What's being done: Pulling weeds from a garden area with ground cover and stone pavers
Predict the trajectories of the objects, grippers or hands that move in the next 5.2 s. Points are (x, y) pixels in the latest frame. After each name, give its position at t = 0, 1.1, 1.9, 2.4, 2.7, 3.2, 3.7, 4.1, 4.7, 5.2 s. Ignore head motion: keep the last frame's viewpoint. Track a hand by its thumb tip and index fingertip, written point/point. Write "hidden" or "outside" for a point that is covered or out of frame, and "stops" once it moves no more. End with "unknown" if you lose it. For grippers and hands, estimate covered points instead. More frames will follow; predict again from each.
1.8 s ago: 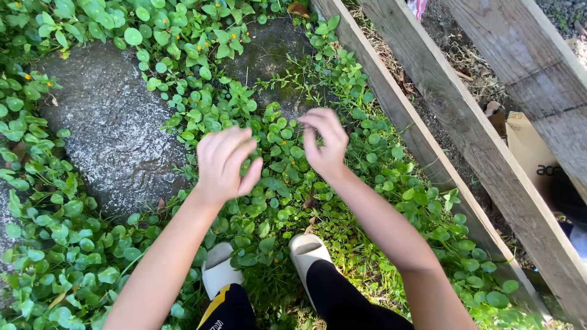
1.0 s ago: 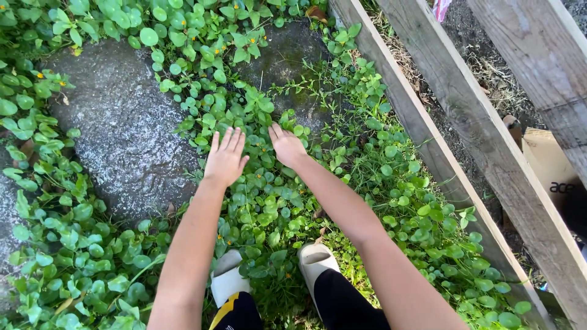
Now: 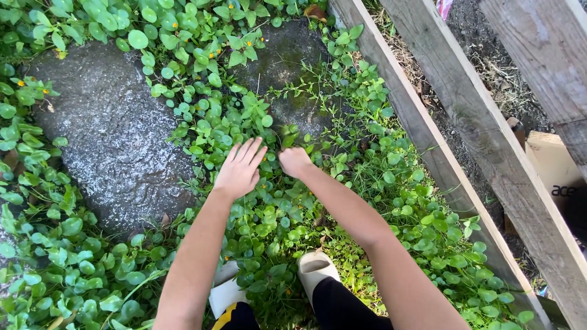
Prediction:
left hand: (257, 169)/(265, 149) (255, 174)/(253, 161) (237, 170)/(243, 142) (256, 175)/(257, 164) (249, 173)/(253, 159) (253, 158)/(248, 148) (254, 159)/(248, 146) (257, 144)/(253, 143) (266, 136)/(267, 130) (252, 141)/(250, 132)
right hand: (285, 166)/(287, 162) (277, 145)/(270, 143) (275, 155)/(272, 149) (252, 114)/(242, 118) (269, 133)/(266, 130) (275, 147)/(277, 147) (274, 145)/(274, 137) (295, 129)/(293, 126) (333, 144)/(328, 139) (320, 137)/(314, 133)

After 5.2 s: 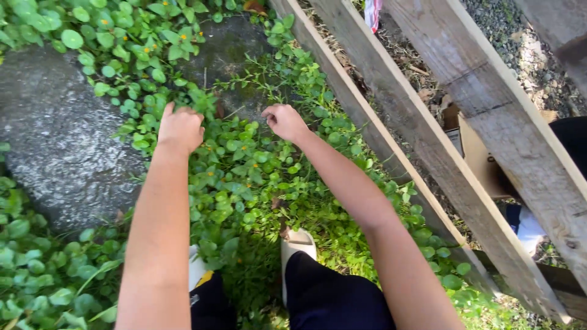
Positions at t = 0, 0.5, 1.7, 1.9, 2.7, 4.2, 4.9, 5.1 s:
bunch of pulled weeds: hidden hidden hidden hidden hidden hidden (181, 124) (165, 118)
left hand: (202, 130)/(201, 122) (172, 151)/(164, 134) (177, 151)/(172, 137) (179, 155)/(174, 141) (185, 151)/(181, 140) (183, 149)/(179, 139) (190, 125)/(192, 126) (174, 120)/(179, 120)
right hand: (269, 121)/(263, 118) (214, 129)/(214, 133) (204, 132)/(200, 127) (213, 128)/(208, 122) (220, 132)/(222, 134) (228, 148)/(228, 150) (199, 132)/(198, 132) (183, 133)/(179, 134)

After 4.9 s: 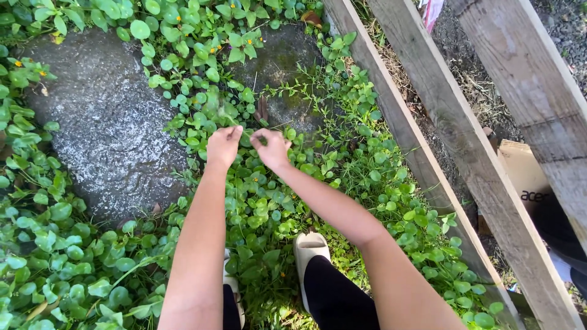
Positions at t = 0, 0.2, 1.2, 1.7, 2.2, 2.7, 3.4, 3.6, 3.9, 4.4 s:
bunch of pulled weeds: (235, 128) (224, 122) (226, 124) (222, 123) (223, 120) (204, 122) (208, 129) stops
left hand: (244, 130)/(243, 131) (232, 125)/(237, 125) (228, 124)/(235, 127) (222, 123)/(229, 127) (221, 125)/(228, 126) (204, 120)/(212, 121) (210, 132)/(218, 136) (209, 131)/(217, 135) (210, 130)/(217, 134) (214, 131)/(223, 135)
right hand: (252, 138)/(251, 138) (239, 138)/(234, 138) (268, 142)/(271, 142) (274, 152)/(274, 153) (242, 117)/(238, 117) (237, 114)/(234, 111) (236, 179)/(224, 162) (243, 133)/(236, 133) (233, 142)/(235, 137) (240, 143)/(241, 147)

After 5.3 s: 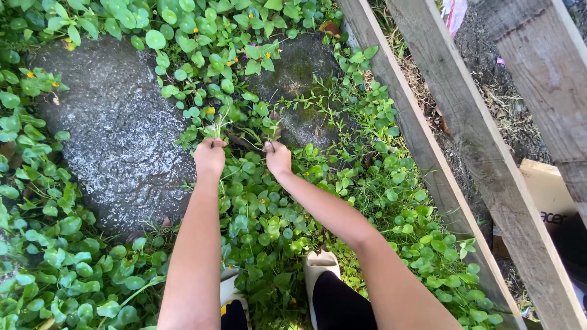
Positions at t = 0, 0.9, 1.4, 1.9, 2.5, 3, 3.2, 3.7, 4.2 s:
bunch of pulled weeds: (217, 136) (236, 158) (226, 145) (200, 144) (211, 141) (209, 144) (201, 143) (182, 149) (186, 150)
left hand: (220, 141)/(227, 146) (235, 152)/(242, 153) (229, 153)/(233, 154) (201, 150)/(205, 150) (210, 149)/(219, 147) (210, 149)/(215, 145) (201, 152)/(207, 147) (187, 156)/(183, 152) (188, 155)/(200, 160)
right hand: (265, 142)/(261, 150) (256, 182)/(237, 172) (269, 163)/(252, 155) (291, 141)/(282, 139) (249, 161)/(242, 143) (270, 168)/(266, 168) (271, 191)/(265, 188) (271, 143)/(259, 141) (231, 159)/(225, 145)

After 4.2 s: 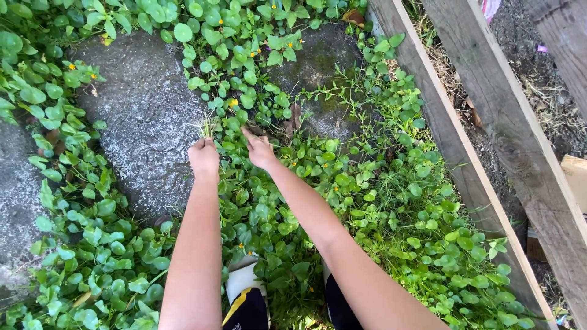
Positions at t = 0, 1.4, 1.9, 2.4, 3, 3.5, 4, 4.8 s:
bunch of pulled weeds: (205, 135) (209, 139) (216, 144) (207, 133) (209, 133) (222, 134) (259, 131) (248, 135)
left hand: (207, 140)/(218, 144) (209, 141)/(218, 142) (220, 150)/(220, 146) (212, 143)/(213, 138) (213, 144)/(214, 137) (223, 142)/(227, 139) (260, 132)/(260, 129) (249, 140)/(252, 139)
right hand: (248, 147)/(243, 132) (246, 133)/(247, 135) (246, 159)/(230, 158) (242, 131)/(241, 120) (251, 144)/(252, 148) (263, 123)/(264, 131) (267, 142)/(265, 132) (310, 155)/(306, 144)

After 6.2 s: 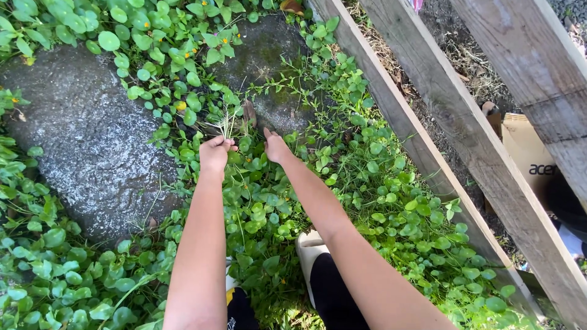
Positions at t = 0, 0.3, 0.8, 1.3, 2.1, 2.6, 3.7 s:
bunch of pulled weeds: (225, 133) (224, 138) (230, 143) (219, 145) (212, 134) stops
left hand: (226, 140)/(227, 136) (224, 144)/(225, 140) (235, 150)/(240, 148) (223, 154)/(229, 152) (214, 141)/(217, 140) (213, 141)/(220, 143) (217, 135)/(223, 136)
right hand: (266, 143)/(265, 130) (264, 144)/(263, 142) (260, 146)/(259, 144) (261, 140)/(261, 139) (234, 146)/(228, 143) (265, 140)/(254, 131) (264, 134)/(265, 135)

